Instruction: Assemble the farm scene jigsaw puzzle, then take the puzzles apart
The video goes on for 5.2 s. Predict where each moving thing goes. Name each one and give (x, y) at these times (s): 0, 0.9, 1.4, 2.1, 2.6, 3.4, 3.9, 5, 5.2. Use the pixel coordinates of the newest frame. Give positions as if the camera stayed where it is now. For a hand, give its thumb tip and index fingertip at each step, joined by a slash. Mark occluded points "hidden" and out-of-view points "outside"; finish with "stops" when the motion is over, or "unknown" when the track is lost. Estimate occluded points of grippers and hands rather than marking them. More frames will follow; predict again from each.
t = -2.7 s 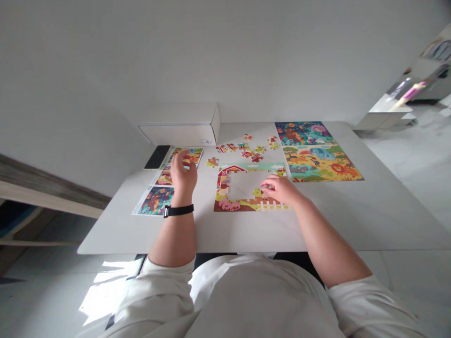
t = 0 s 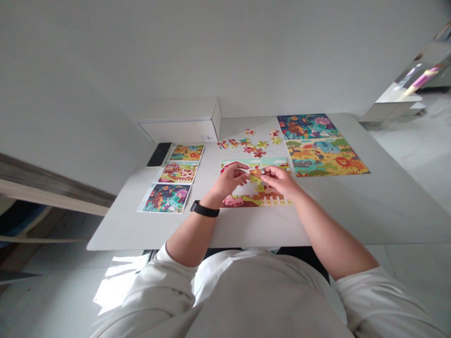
yellow-green and orange puzzle piece: (255, 174) (253, 175) (239, 177) (237, 186) stops
left hand: (251, 176)/(248, 170) (249, 178)/(250, 170) (234, 177)/(233, 175) (230, 187)/(231, 186) (232, 186)/(232, 185) (234, 188)/(230, 183) (233, 184)/(231, 182) (235, 180)/(237, 177) (230, 170)/(232, 168)
right hand: (260, 177)/(261, 177) (259, 180)/(259, 173) (245, 181)/(244, 175) (240, 191)/(241, 186) (240, 190)/(241, 186) (240, 190)/(240, 186) (256, 175)/(253, 175) (258, 187)/(259, 185) (257, 187)/(256, 185)

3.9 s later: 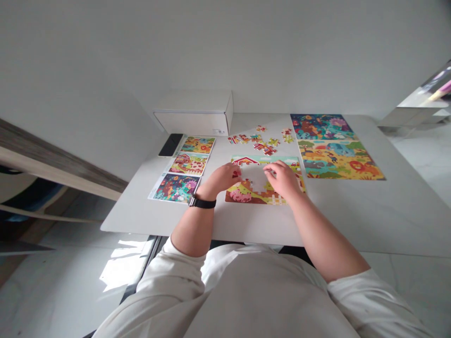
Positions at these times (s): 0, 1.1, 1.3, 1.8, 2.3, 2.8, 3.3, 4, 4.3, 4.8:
left hand: (242, 179)/(240, 177) (245, 175)/(247, 173) (241, 165)/(243, 163) (242, 167)/(247, 164) stops
right hand: (266, 172)/(262, 172) (267, 185)/(268, 182) (266, 184)/(265, 182) (264, 184)/(262, 183) (266, 177)/(262, 177) (272, 169)/(268, 170) (276, 153)/(275, 149) (267, 149)/(270, 144) (251, 144)/(247, 141) (241, 146)/(232, 143)

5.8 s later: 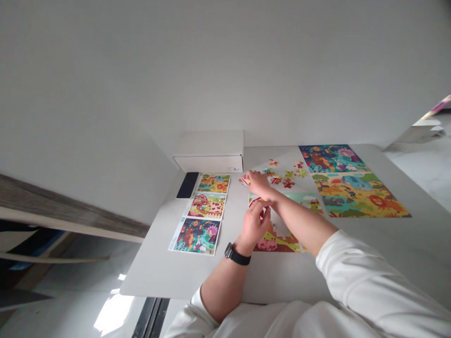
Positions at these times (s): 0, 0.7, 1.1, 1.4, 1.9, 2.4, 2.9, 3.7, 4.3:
red striped barn puzzle piece: (245, 181) (299, 195) (295, 204) (291, 209) (280, 207) (282, 209) (287, 203) (266, 206) (266, 207)
left hand: (268, 209)/(273, 206) (274, 211)/(277, 205) (284, 213)/(277, 203) (285, 213)/(276, 203) (276, 207)/(265, 199) (279, 210)/(268, 202) (248, 200)/(248, 194) (256, 212)/(260, 202) (256, 211)/(261, 204)
right hand: (249, 184)/(247, 178) (295, 196)/(297, 193) (291, 208)/(293, 204) (285, 212)/(285, 206) (286, 213)/(290, 195) (289, 214)/(284, 203) (290, 207)/(287, 202) (273, 207)/(269, 205) (272, 209)/(267, 205)

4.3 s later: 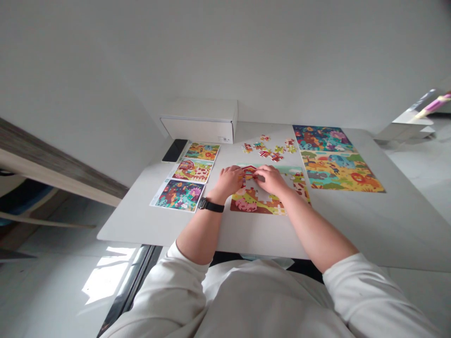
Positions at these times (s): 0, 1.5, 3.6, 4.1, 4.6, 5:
teal farmer puzzle piece: (259, 146) (259, 146) (266, 143) (282, 172) (270, 180) (268, 181)
left hand: (240, 179)/(246, 175) (241, 180)/(250, 179) (233, 161)/(234, 159) (259, 174)/(259, 170) (265, 181)/(261, 175) (264, 181)/(261, 175)
right hand: (256, 179)/(252, 176) (255, 180)/(253, 181) (266, 147)/(269, 143) (284, 175)/(288, 172) (274, 182)/(277, 178) (272, 184)/(275, 181)

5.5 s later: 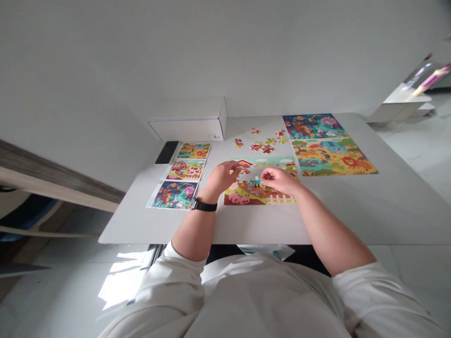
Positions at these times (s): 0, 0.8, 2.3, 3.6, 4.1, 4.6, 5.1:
left hand: (238, 168)/(241, 169) (247, 185)/(249, 178) (252, 189)/(253, 188) (225, 157)/(222, 151) (212, 151)/(209, 150) stops
right hand: (260, 183)/(262, 180) (261, 186)/(261, 184) (263, 190)/(259, 185) (266, 181)/(264, 180) (272, 168)/(268, 164) (257, 148)/(258, 142) (254, 153)/(253, 143)

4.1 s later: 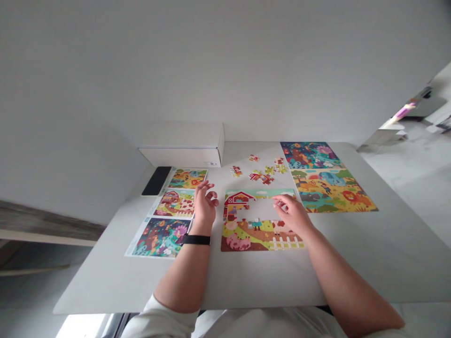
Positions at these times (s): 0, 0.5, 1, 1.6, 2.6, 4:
red barn puzzle piece with white window: (255, 176) (255, 176) (255, 176) (255, 179) (258, 207) (259, 200)
left hand: (210, 186)/(207, 183) (211, 185)/(207, 183) (213, 187)/(210, 184) (217, 188)/(214, 183) (256, 209)/(250, 210) (240, 198)/(240, 196)
right hand: (276, 205)/(271, 200) (257, 177)/(258, 170) (253, 182)/(253, 170) (256, 185)/(256, 175) (265, 206)/(271, 201) (268, 204)/(264, 200)

